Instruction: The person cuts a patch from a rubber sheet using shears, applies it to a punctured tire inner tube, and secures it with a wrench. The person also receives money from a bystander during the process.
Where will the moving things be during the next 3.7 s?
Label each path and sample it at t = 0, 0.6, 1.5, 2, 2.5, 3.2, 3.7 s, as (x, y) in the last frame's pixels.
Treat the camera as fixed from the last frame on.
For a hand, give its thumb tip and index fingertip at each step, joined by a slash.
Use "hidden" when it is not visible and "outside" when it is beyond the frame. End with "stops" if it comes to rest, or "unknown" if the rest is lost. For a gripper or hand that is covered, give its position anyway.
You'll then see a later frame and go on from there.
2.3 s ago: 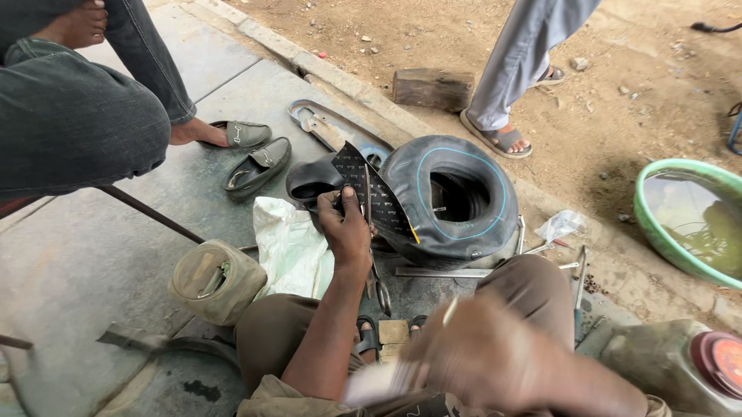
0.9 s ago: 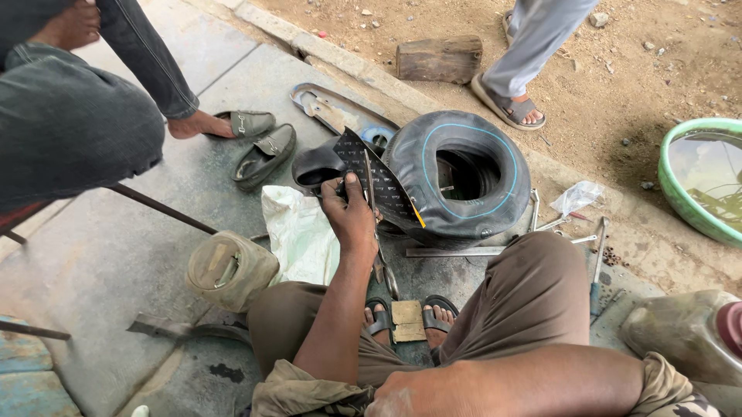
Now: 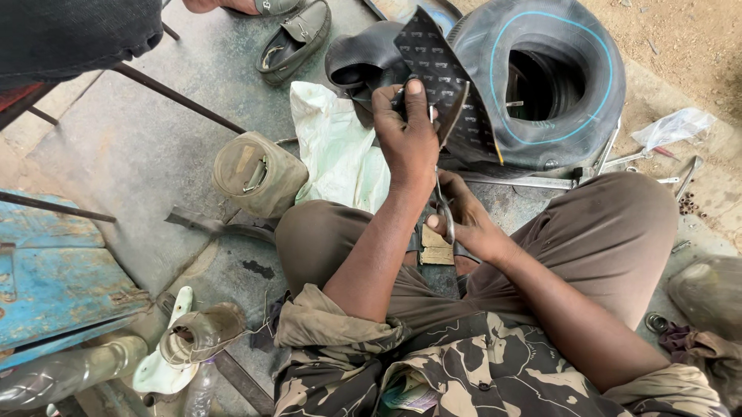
large metal shears: (439, 162) (466, 163) (449, 167) (451, 168) (456, 167) (464, 169) (467, 172)
black printed rubber sheet: (446, 83) (490, 95) (471, 109) (473, 116) (480, 120) (494, 125) (496, 132)
left hand: (415, 83)/(416, 94) (464, 100)/(446, 104) (444, 110)/(439, 98) (444, 113)/(439, 100) (450, 122)/(446, 110) (460, 131)/(457, 115) (464, 141)/(461, 127)
right hand: (427, 222)/(427, 174) (446, 231)/(453, 222) (443, 231)/(441, 216) (447, 226)/(448, 222) (444, 225)/(454, 216) (444, 217)/(459, 222) (451, 217)/(458, 216)

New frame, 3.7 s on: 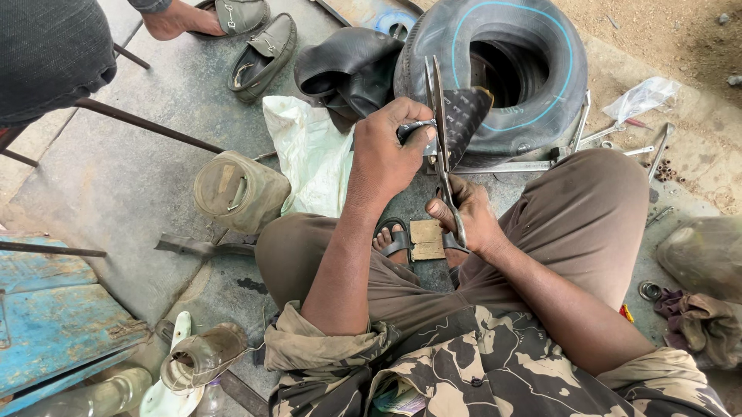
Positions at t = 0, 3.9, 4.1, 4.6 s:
large metal shears: (442, 160) hidden (479, 130) (493, 135)
small black rubber patch: hidden outside (302, 293) (424, 103)
left hand: (431, 131)/(427, 117) outside (324, 300)/(285, 262) (435, 110)/(426, 75)

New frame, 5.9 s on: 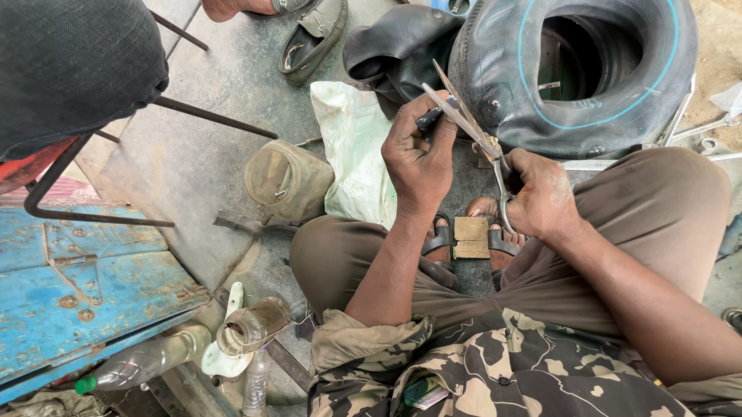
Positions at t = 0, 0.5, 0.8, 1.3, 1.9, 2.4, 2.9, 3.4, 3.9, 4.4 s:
small black rubber patch: (436, 115) (443, 123) (448, 126) (459, 127) (418, 114) (429, 117) (429, 123) (443, 128) (430, 131) (444, 128)
left hand: (454, 113)/(444, 99) (463, 120)/(456, 106) (467, 124)/(461, 113) (473, 127)/(467, 107) (428, 115)/(416, 90) (444, 120)/(433, 103) (446, 121)/(437, 106) (459, 130)/(452, 115) (450, 132)/(442, 116) (454, 128)/(450, 110)
right hand: (469, 214)/(514, 180) (466, 207)/(515, 180) (468, 202)/(511, 187) (473, 192)/(514, 180) (482, 227)/(494, 189) (457, 214)/(497, 172) (456, 204)/(498, 188) (453, 197)/(488, 178) (453, 214)/(495, 172) (461, 200)/(497, 185)

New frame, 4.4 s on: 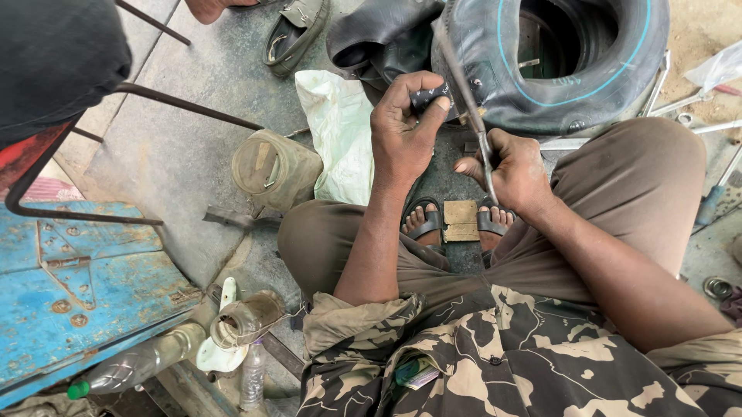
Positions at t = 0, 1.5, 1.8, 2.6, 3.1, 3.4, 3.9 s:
small black rubber patch: (434, 100) (422, 106) (429, 109) (424, 100) (411, 100) (414, 112) (429, 113)
left hand: (444, 100)/(439, 81) (440, 101)/(433, 92) (441, 106)/(436, 93) (431, 97)/(423, 80) (436, 96)/(430, 83) (438, 105)/(431, 96) (454, 110)/(440, 90)
right hand: (453, 174)/(488, 160) (444, 190)/(490, 160) (450, 174)/(486, 165) (462, 185)/(500, 146) (458, 192)/(493, 142) (455, 197)/(487, 147) (449, 199)/(491, 155)

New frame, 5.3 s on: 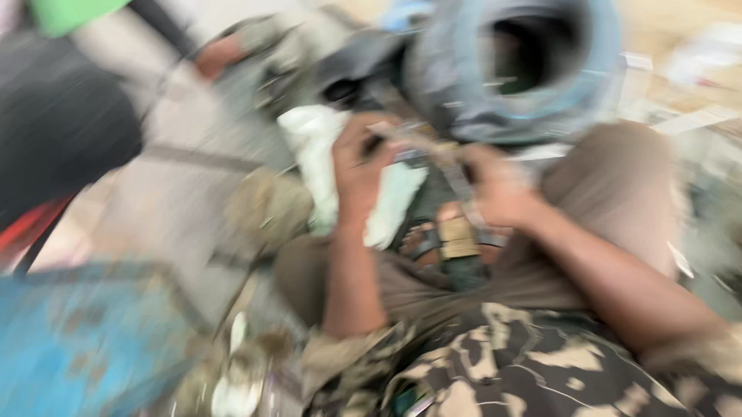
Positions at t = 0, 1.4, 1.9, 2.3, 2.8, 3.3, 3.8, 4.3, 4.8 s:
large metal shears: (441, 156) (442, 159) (474, 135) (447, 157) (446, 154) (451, 163) (460, 151) (447, 153) (447, 158)
left hand: (401, 142)/(388, 134) (407, 146)/(376, 127) (384, 134)/(350, 100) (404, 133)/(387, 128) (416, 142)/(395, 131) (408, 147)/(369, 113) (392, 145)/(377, 116) (414, 141)/(395, 121) (412, 143)/(391, 122)
right hand: (442, 220)/(453, 156) (437, 214)/(477, 181) (457, 196)/(496, 161) (443, 222)/(470, 169) (433, 218)/(468, 176) (441, 211)/(478, 181) (452, 210)/(486, 171) (437, 222)/(472, 174) (434, 221)/(477, 185)

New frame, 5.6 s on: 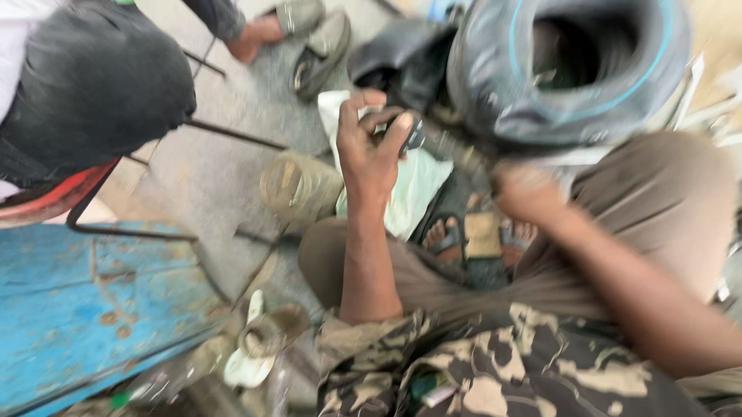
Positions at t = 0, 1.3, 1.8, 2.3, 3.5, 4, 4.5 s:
small black rubber patch: (405, 132) (451, 79) (422, 94) (394, 128) (459, 153) stops
left hand: (406, 120)/(381, 101) (468, 79)/(442, 56) (440, 95)/(423, 64) (409, 132)/(393, 100) (469, 156)/(466, 133) stops
right hand: (484, 200)/(504, 187) (571, 125)/(588, 103) (604, 108)/(634, 84) (430, 296)/(418, 276) (488, 153)/(511, 124) (488, 155)/(506, 126) (486, 158)/(504, 128)

